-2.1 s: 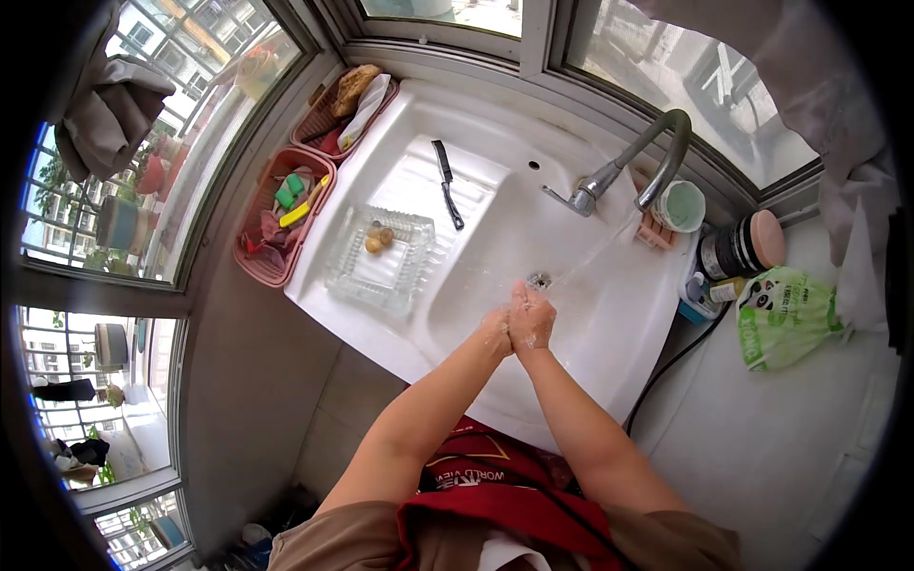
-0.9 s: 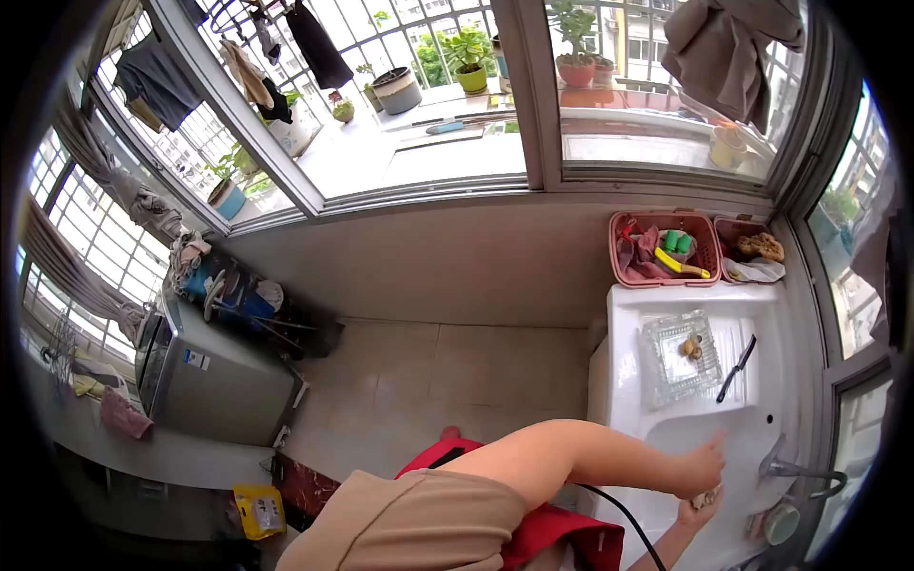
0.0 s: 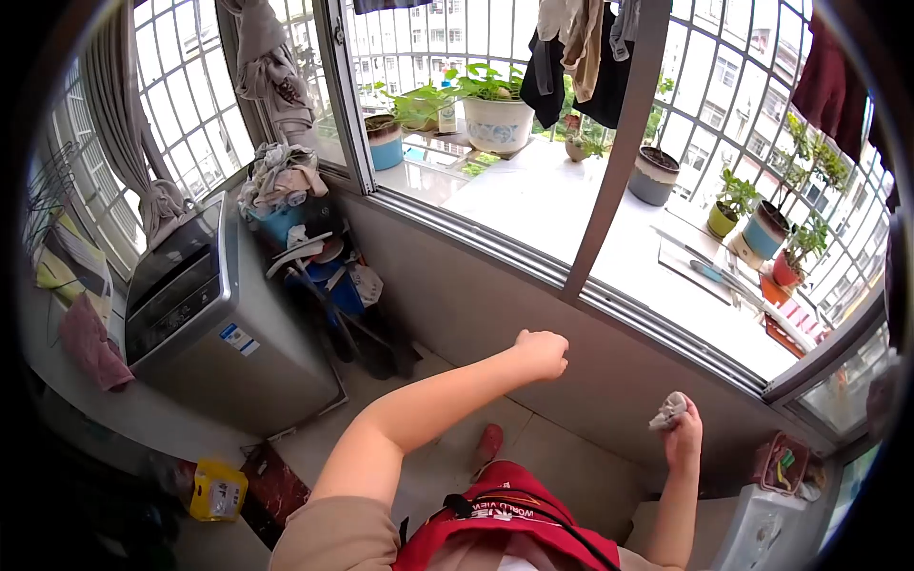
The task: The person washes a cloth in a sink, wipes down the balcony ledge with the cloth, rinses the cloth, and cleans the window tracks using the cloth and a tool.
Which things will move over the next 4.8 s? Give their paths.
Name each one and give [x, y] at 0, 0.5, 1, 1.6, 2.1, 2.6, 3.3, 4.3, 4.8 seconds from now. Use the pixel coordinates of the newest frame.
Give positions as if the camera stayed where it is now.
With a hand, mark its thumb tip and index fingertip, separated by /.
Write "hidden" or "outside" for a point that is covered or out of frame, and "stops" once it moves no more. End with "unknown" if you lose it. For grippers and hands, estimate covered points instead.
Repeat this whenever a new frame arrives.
small grey cloth: [668, 413] [459, 209] [475, 173] [466, 162] [472, 159] [473, 162] [460, 174] hidden hidden
left hand: [558, 367]/[556, 354] [460, 197]/[459, 203] [461, 163]/[464, 164] [473, 170]/[465, 161] [470, 169]/[469, 158] [470, 166]/[466, 160] [458, 173]/[459, 172] [402, 159]/[403, 157] [446, 168]/[447, 168]
right hand: [661, 408]/[661, 380] [460, 195]/[466, 194] [488, 168]/[492, 167] [473, 171]/[483, 163] [504, 182]/[510, 179] [513, 185]/[516, 185] [539, 205]/[537, 207] [552, 211]/[548, 211] [549, 208]/[547, 208]

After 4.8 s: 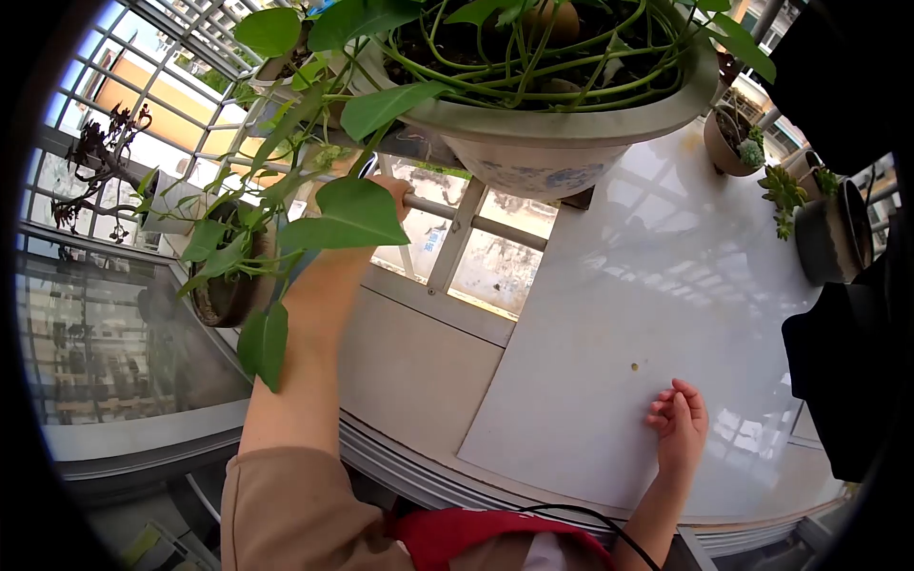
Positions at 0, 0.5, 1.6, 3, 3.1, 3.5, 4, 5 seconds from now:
small grey cloth: hidden [452, 205] [461, 282] [474, 191] [477, 190] [475, 191] [449, 250] [510, 225]
left hand: [417, 204]/[418, 201] [433, 204]/[431, 199] [480, 313]/[439, 257] [486, 198]/[470, 195] [488, 193]/[474, 189] [482, 197]/[465, 196] [463, 266]/[439, 246] [508, 242]/[523, 218]
right hand: [680, 392]/[675, 380] [681, 394]/[674, 384] [684, 396]/[676, 383] [669, 397]/[662, 386] stops

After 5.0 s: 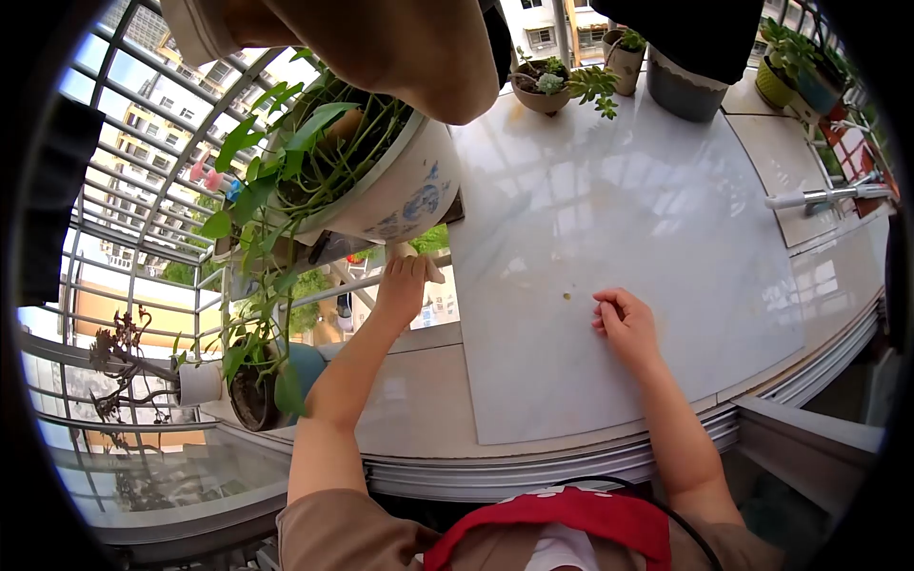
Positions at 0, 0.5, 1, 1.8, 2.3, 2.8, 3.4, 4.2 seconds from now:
small grey cloth: [417, 261] [450, 262] [432, 279] [443, 269] [416, 269] [447, 258] [437, 256] [483, 263]
left hand: [423, 273]/[422, 252] [438, 265]/[443, 252] [453, 277]/[449, 274] [450, 283]/[444, 282] [417, 283]/[412, 264] [445, 268]/[444, 258] [439, 266]/[437, 261] [401, 410]/[390, 394]
right hand: [605, 304]/[596, 300] [606, 302]/[597, 299] [605, 301]/[597, 298] [606, 305]/[597, 301] [604, 306]/[596, 301] [603, 305]/[595, 300] [607, 308]/[599, 303] [501, 282]/[488, 252]

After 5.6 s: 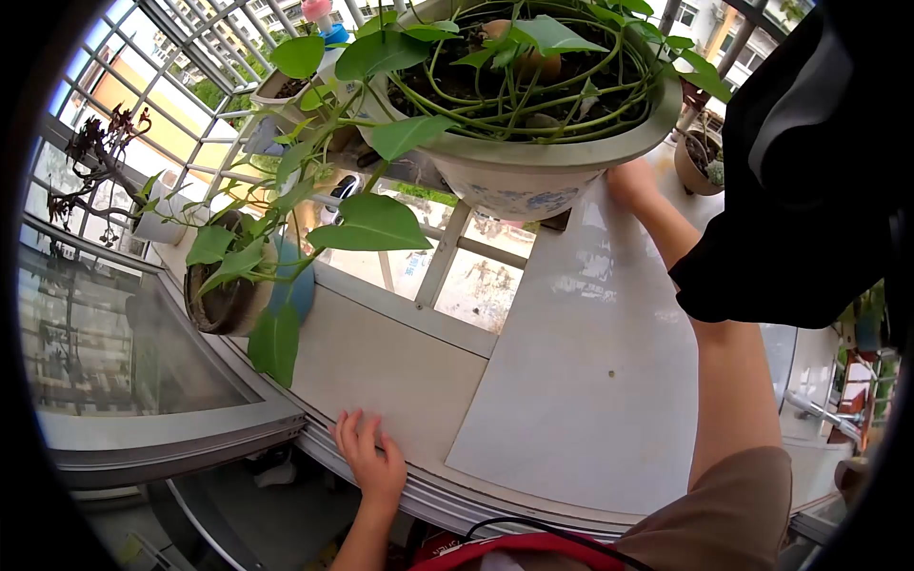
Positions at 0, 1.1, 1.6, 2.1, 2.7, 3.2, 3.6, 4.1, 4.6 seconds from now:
small grey cloth: hidden hidden hidden hidden [625, 120] [665, 163] [693, 200] [722, 246] hidden
right hand: [612, 162]/[605, 157] [623, 133]/[627, 132] [628, 151]/[621, 148] [592, 121]/[591, 121] [615, 129]/[639, 127] [632, 121]/[646, 119] [620, 153]/[633, 155] [731, 234]/[726, 221] [620, 137]/[629, 135]

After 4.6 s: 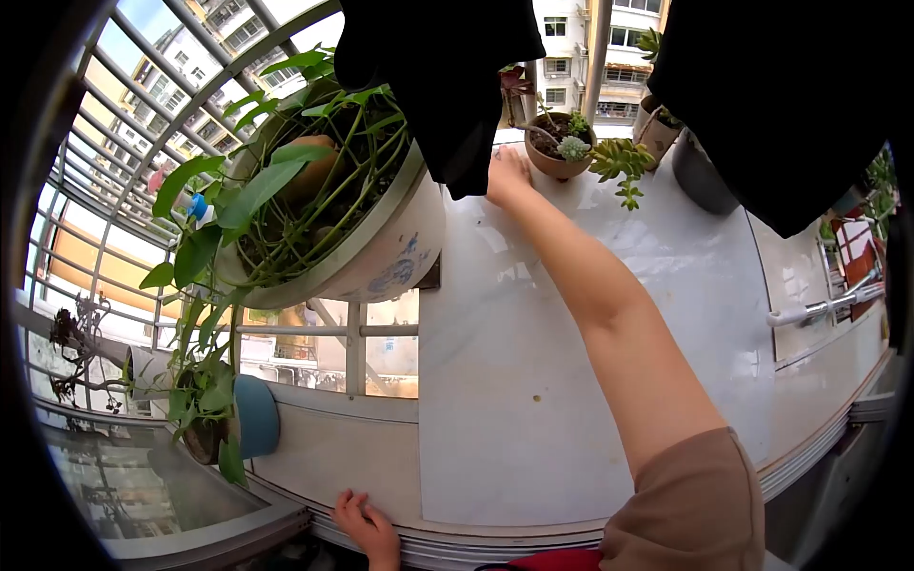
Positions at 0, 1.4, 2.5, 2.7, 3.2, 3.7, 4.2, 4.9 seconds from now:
left hand: [369, 506]/[365, 498] [401, 530]/[398, 521] [747, 567]/[752, 562] [780, 541]/[783, 536] unknown
right hand: [466, 163]/[483, 152] [535, 478]/[517, 464] unknown

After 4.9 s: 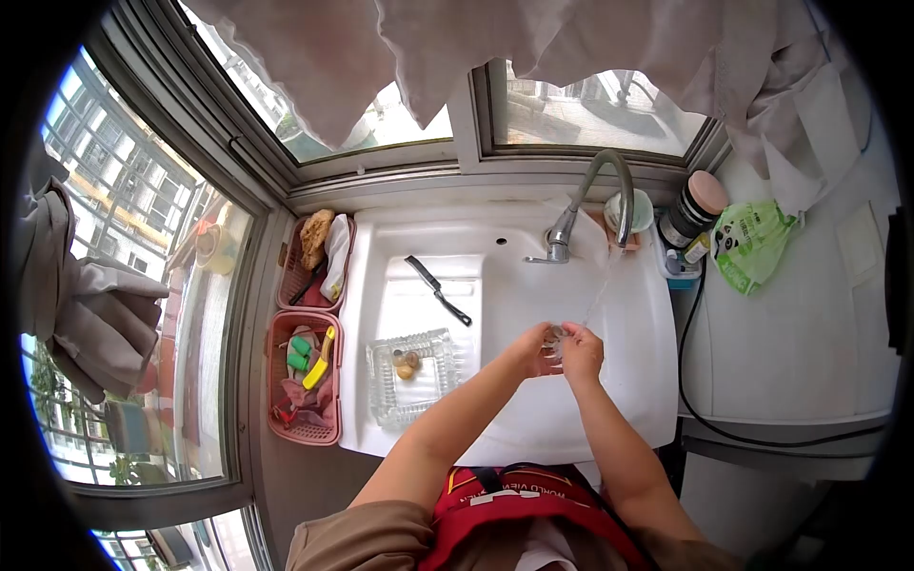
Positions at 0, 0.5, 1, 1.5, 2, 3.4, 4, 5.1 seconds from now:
small grey cloth: [554, 343] [571, 351] [567, 344] [565, 347] [574, 345] hidden [586, 375] [597, 394]
plastic cup with green inside: [630, 211] [630, 211] [630, 211] [630, 211] [630, 211] [630, 211] [630, 211] [524, 259]
left hand: [552, 324]/[561, 334] [569, 330]/[574, 338] [555, 339]/[553, 332] [560, 330]/[561, 326] [576, 337]/[583, 337] [437, 334]/[441, 323] [576, 301]/[578, 297] [493, 261]/[498, 273]
right hand: [570, 340]/[568, 324] [587, 337]/[581, 337] [567, 327]/[557, 331] [569, 342]/[558, 339] [579, 330]/[572, 340] [506, 360]/[512, 353] [584, 367]/[579, 360] [605, 386]/[595, 377]

